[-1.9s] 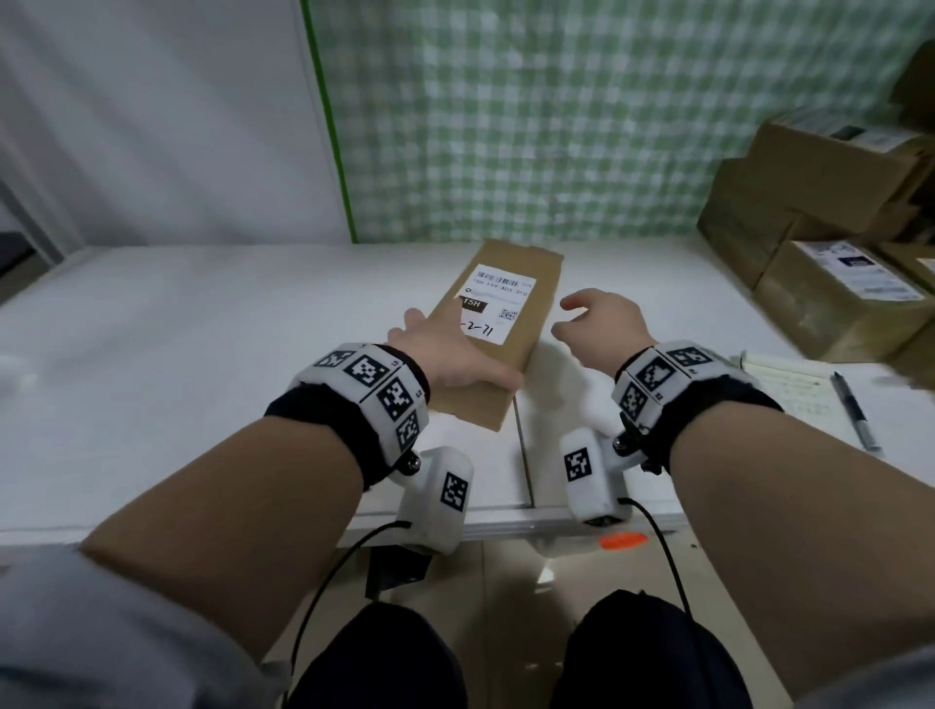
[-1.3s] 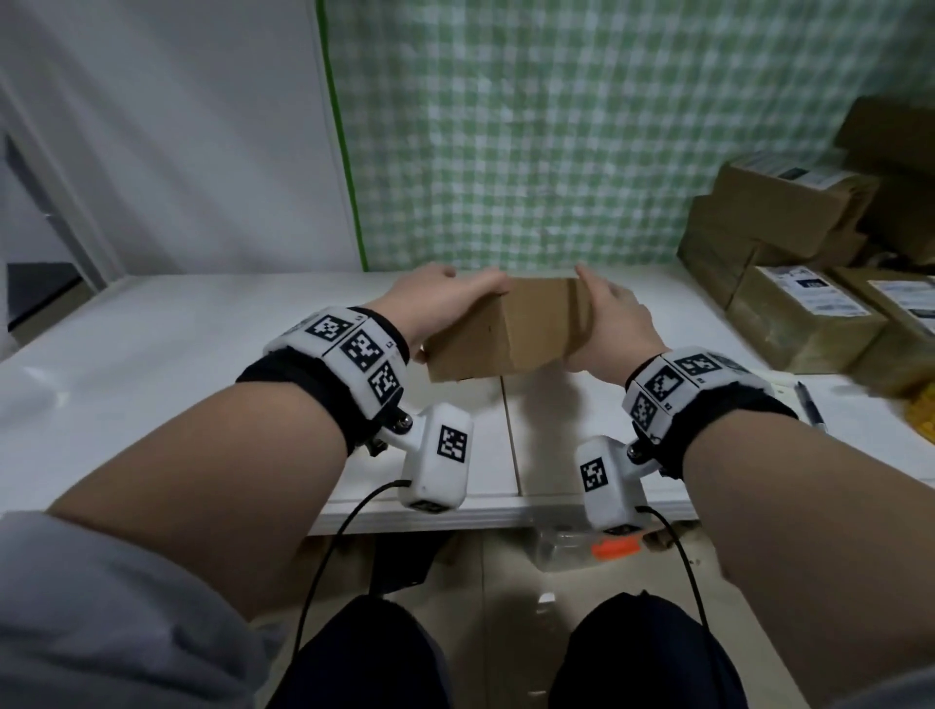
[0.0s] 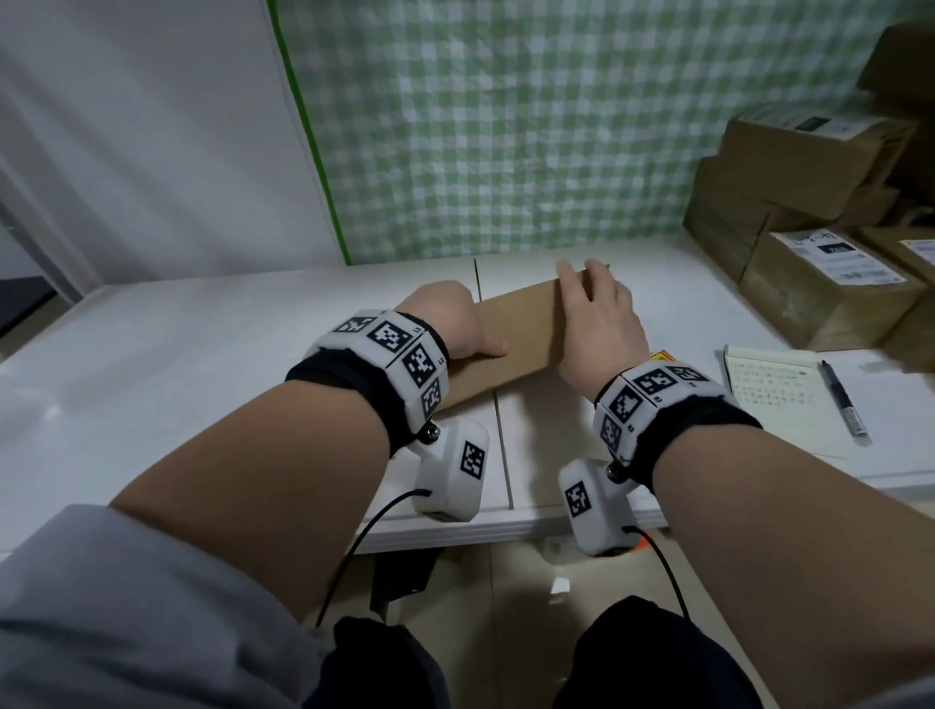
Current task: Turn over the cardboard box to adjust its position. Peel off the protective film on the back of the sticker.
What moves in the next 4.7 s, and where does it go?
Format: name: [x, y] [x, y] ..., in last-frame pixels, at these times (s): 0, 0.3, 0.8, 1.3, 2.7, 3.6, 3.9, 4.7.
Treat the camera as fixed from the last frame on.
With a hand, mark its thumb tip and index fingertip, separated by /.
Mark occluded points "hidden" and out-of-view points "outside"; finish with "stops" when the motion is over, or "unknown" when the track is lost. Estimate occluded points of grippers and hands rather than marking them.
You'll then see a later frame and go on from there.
long brown cardboard box: [508, 336] [552, 336] [534, 335] [525, 342] [481, 414] stops
yellow and red fragile sticker: [660, 355] [654, 362] [645, 371] [642, 365] [519, 312] [520, 318] [542, 341] [540, 359]
left hand: [512, 346]/[465, 325] [546, 362]/[515, 316] [537, 391]/[530, 302] [518, 405]/[504, 313] [499, 323]/[519, 304] [521, 341]/[524, 320] [536, 337]/[528, 349] [530, 347]/[526, 357]
right hand: [582, 350]/[564, 268] [651, 359]/[655, 351] [669, 381]/[671, 385] [677, 368]/[669, 368] [538, 333]/[545, 340] [525, 350]/[528, 358] [532, 349]/[535, 362] [536, 361]/[543, 375]

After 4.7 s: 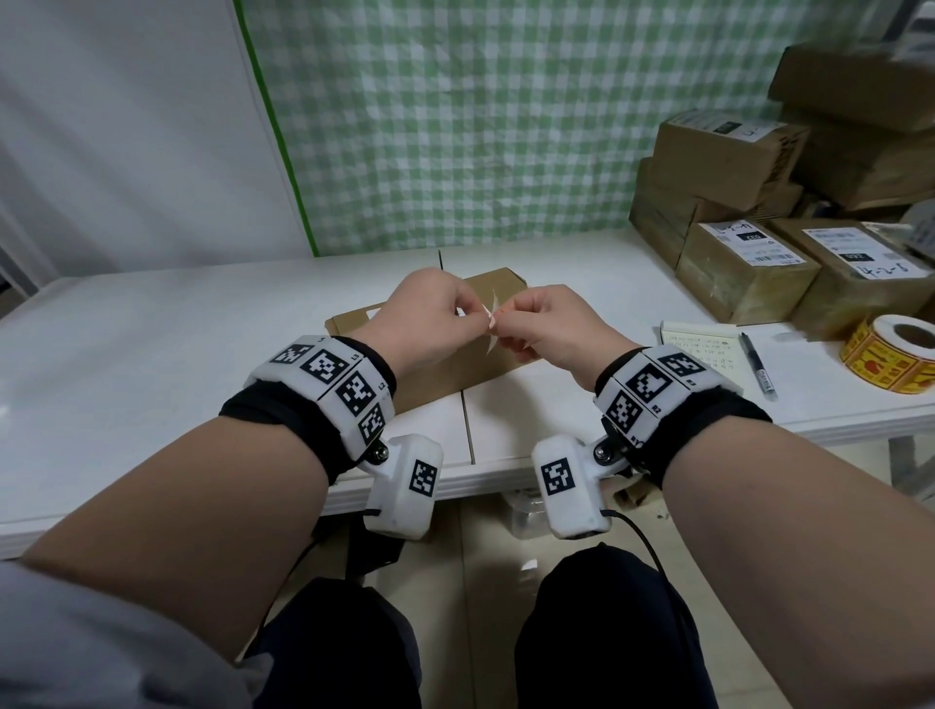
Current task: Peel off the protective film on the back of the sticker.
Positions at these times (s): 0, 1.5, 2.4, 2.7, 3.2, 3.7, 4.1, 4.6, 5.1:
yellow and red fragile sticker: [492, 319] [497, 312] [497, 323] [507, 315] [510, 310] [521, 297] [524, 289] [522, 294] [522, 312]
left hand: [485, 313]/[483, 325] [486, 308]/[492, 314] [496, 298]/[491, 314] [508, 291]/[508, 309] [505, 288]/[500, 306] [518, 273]/[531, 291] [515, 281]/[516, 300] [507, 289]/[526, 290] [493, 271]/[522, 307]
right hand: [492, 327]/[497, 337] [506, 316]/[502, 321] [490, 296]/[500, 312] [508, 295]/[528, 311] [501, 263]/[500, 309] [517, 266]/[536, 295] [528, 273]/[549, 293] [538, 275]/[560, 298] [514, 281]/[526, 310]

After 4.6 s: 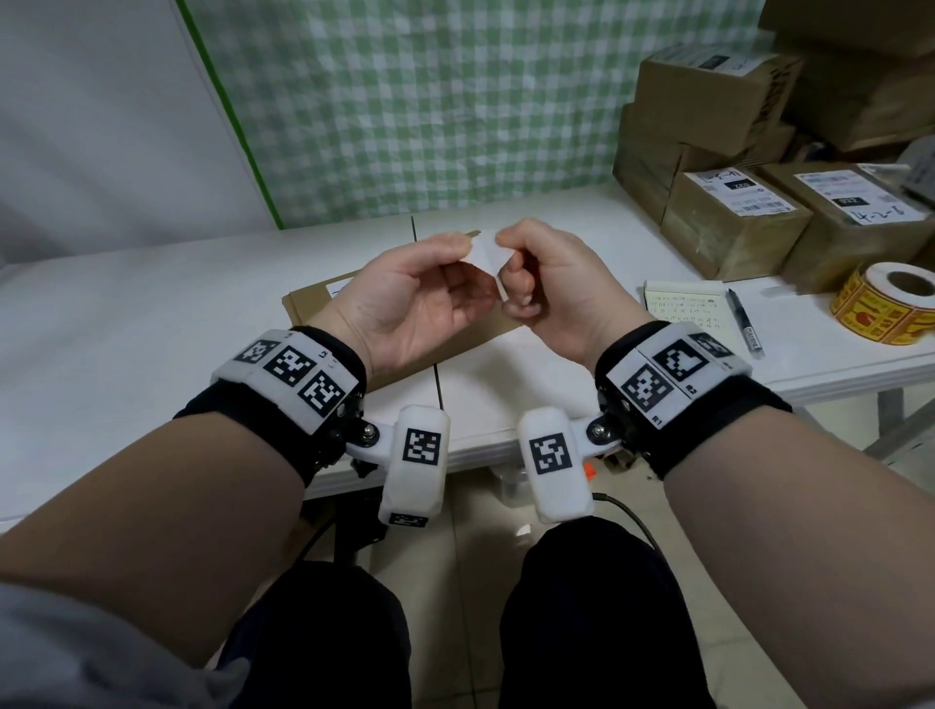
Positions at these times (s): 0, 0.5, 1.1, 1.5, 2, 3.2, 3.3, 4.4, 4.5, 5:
yellow and red fragile sticker: [484, 257] [484, 277] [462, 286] [465, 275] [468, 293] [454, 267] [450, 261] [440, 251] stops
white sticker backing film: hidden hidden hidden hidden hidden [469, 264] [477, 249] [473, 244] [475, 243] [486, 239]
left hand: [467, 252]/[490, 252] [450, 233]/[485, 271] [468, 245]/[488, 271] [463, 260]/[479, 271] [459, 269]/[473, 275] [437, 241]/[458, 251] [434, 235]/[461, 249] [449, 255]/[484, 236] stops
right hand: [501, 234]/[523, 259] [475, 243]/[487, 275] [465, 262]/[492, 280] [473, 261]/[475, 275] [457, 253]/[465, 296] [467, 244]/[465, 272] [457, 256]/[466, 278] [471, 235]/[463, 247] [476, 232]/[471, 245] [494, 224]/[489, 242]

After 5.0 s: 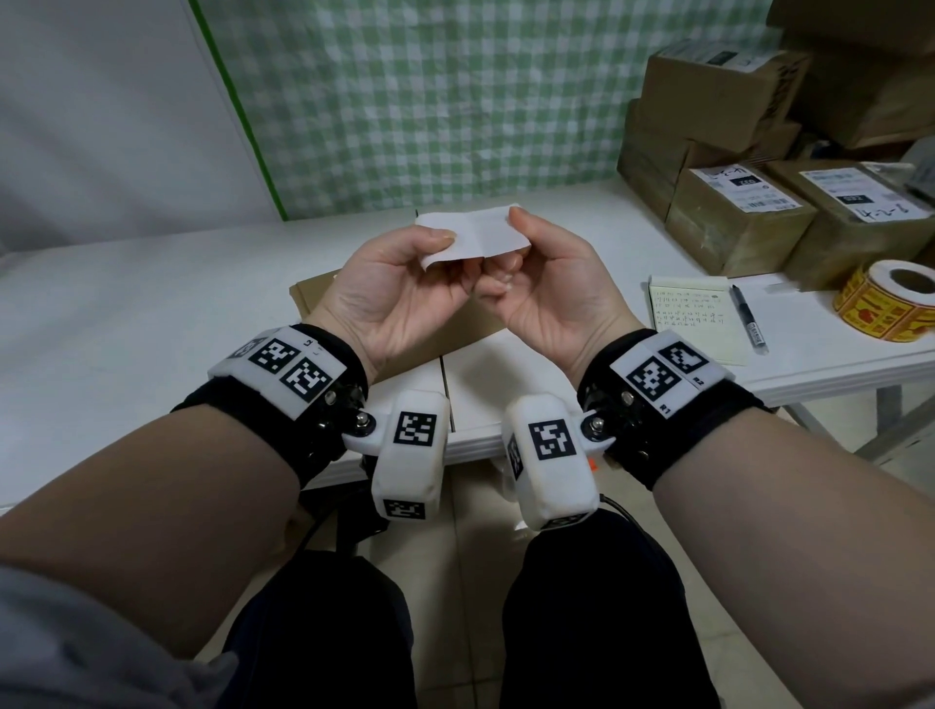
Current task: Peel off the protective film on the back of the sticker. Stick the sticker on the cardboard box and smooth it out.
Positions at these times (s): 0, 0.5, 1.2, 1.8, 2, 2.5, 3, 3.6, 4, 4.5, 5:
long brown cardboard box: [421, 333] [421, 333] [421, 333] [410, 308] [409, 306] [415, 300] [398, 293] [401, 294] [402, 294] [395, 288] [382, 285]
yellow and red fragile sticker: [451, 237] [442, 232] [461, 276] [444, 298] [480, 281] [488, 269] [466, 266] [454, 275] [449, 282] [444, 279] [435, 262]
white sticker backing film: [498, 230] [543, 246] hidden hidden hidden hidden hidden hidden hidden hidden hidden
left hand: [469, 243]/[493, 222] [453, 233]/[452, 228] [473, 303]/[462, 285] [458, 326]/[428, 246] [426, 345]/[388, 260] [420, 335]/[382, 280] [399, 279]/[380, 282] [397, 282]/[390, 269] [398, 281]/[390, 267] [394, 275]/[392, 268] [390, 269]/[391, 267]
right hand: [505, 214]/[501, 232] [538, 241]/[551, 246] [499, 259]/[502, 301] [463, 306]/[475, 309] [496, 306]/[499, 298] [490, 290]/[503, 278] [462, 274]/[480, 274] [445, 275]/[460, 282] [445, 282]/[460, 287] [443, 261]/[500, 236] [404, 247]/[453, 197]

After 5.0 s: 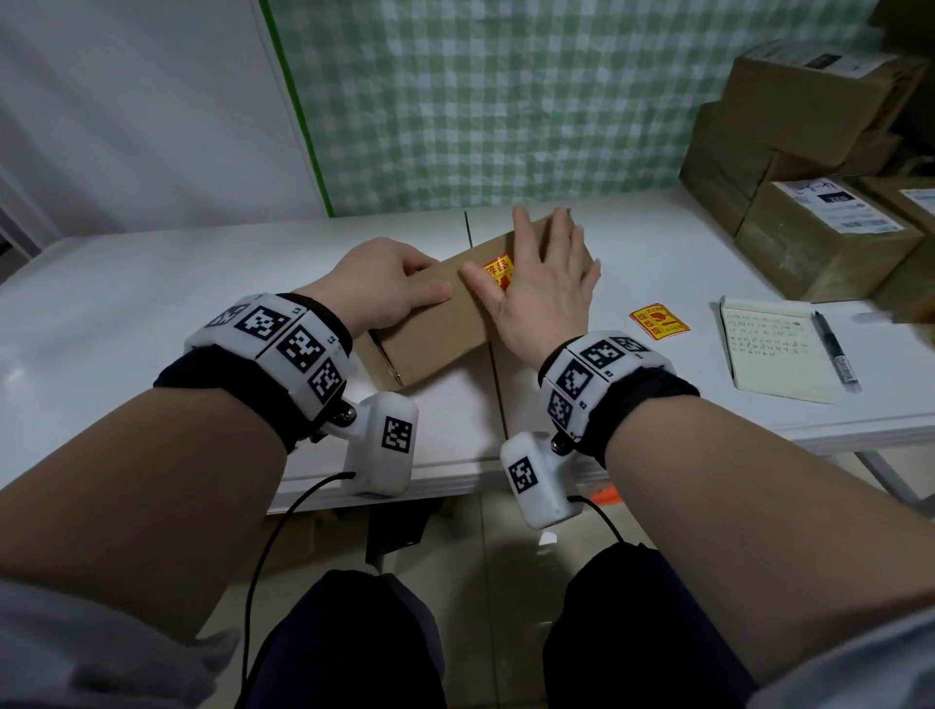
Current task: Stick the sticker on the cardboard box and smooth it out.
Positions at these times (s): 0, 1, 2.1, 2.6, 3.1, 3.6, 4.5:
long brown cardboard box: [465, 306] [464, 306] [456, 304] [460, 301] [455, 302] [460, 302] [477, 242]
yellow and red fragile sticker: [500, 273] [485, 294] [481, 288] [479, 287] [477, 287] [482, 288] [470, 232]
left hand: [456, 281]/[453, 278] [454, 282]/[451, 270] [447, 271]/[446, 266] [448, 273]/[446, 269] [445, 269]/[443, 267] [448, 274]/[446, 268] [454, 291]/[425, 234]
right hand: [471, 257]/[523, 205] [488, 206]/[511, 179] [492, 182]/[516, 170] [465, 212]/[481, 192] [496, 219]/[510, 198] [494, 203]/[505, 187] [557, 208]/[554, 177]

